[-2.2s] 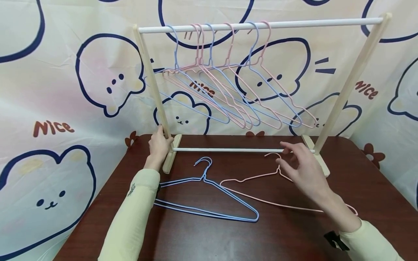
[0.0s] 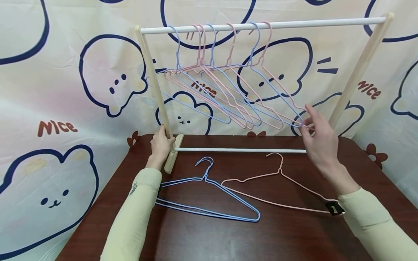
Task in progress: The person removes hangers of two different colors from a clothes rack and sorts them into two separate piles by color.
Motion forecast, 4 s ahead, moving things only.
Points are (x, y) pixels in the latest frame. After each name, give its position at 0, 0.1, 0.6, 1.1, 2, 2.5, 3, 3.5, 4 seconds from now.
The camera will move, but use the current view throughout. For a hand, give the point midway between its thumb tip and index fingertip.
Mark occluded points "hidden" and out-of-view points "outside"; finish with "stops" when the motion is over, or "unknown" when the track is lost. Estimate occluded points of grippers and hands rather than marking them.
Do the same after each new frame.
pink wire hanger: (270, 86) (270, 85) (271, 85) (279, 86) (300, 88) (301, 100) (304, 118) (296, 144) (290, 162)
right hand: (299, 115) (299, 116) (301, 115) (306, 118) (327, 124) (331, 136) (338, 152) (339, 173) (339, 188)

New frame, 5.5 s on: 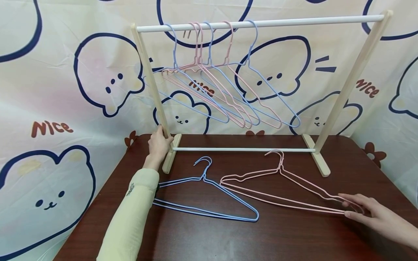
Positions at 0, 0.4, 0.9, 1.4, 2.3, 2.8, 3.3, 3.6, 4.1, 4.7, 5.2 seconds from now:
blue wire hanger: (255, 86) (255, 86) (255, 86) (255, 86) (255, 86) (255, 86) (255, 86) (255, 86) (254, 87) (256, 85) (266, 86)
right hand: (336, 204) (336, 205) (329, 203) (321, 186) (306, 155) (297, 133) (290, 118) (286, 114) (283, 113) (290, 113) (301, 116)

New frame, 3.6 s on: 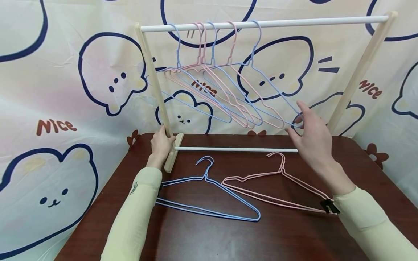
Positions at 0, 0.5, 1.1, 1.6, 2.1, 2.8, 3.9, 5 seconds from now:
blue wire hanger: (258, 86) (257, 87) (259, 85) (269, 86) (273, 95) (268, 117) (227, 162) (208, 188)
right hand: (288, 115) (286, 113) (292, 114) (304, 117) (311, 125) (307, 144) (266, 176) (245, 199)

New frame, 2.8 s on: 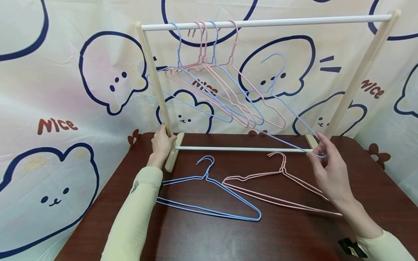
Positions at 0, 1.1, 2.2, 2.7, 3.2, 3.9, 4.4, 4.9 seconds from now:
blue wire hanger: (269, 117) (228, 162) (209, 187) (209, 195) stops
right hand: (308, 144) (267, 175) (246, 199) (247, 208) (249, 203) (262, 168) (270, 146) (275, 127)

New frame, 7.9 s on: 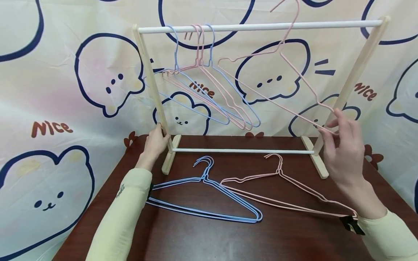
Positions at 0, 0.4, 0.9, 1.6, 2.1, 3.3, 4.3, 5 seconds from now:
pink wire hanger: (280, 80) (290, 96) (302, 118) (296, 144) (293, 163) (291, 184) (287, 190) (287, 190)
right hand: (323, 119) (338, 133) (352, 155) (352, 176) (355, 187) (347, 202) (340, 198) (311, 173)

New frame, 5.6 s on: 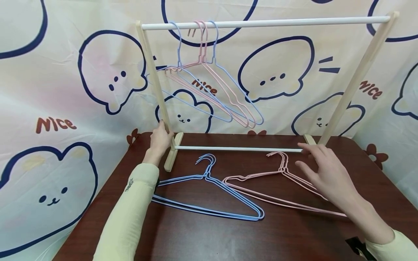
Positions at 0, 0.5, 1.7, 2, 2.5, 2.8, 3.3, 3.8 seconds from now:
blue wire hanger: (221, 85) (221, 85) (221, 84) (220, 85) (221, 83) (228, 78) (250, 83) (271, 85)
right hand: (294, 155) (278, 139) (251, 114) (252, 112) (255, 110) (264, 109) (286, 117) (306, 123)

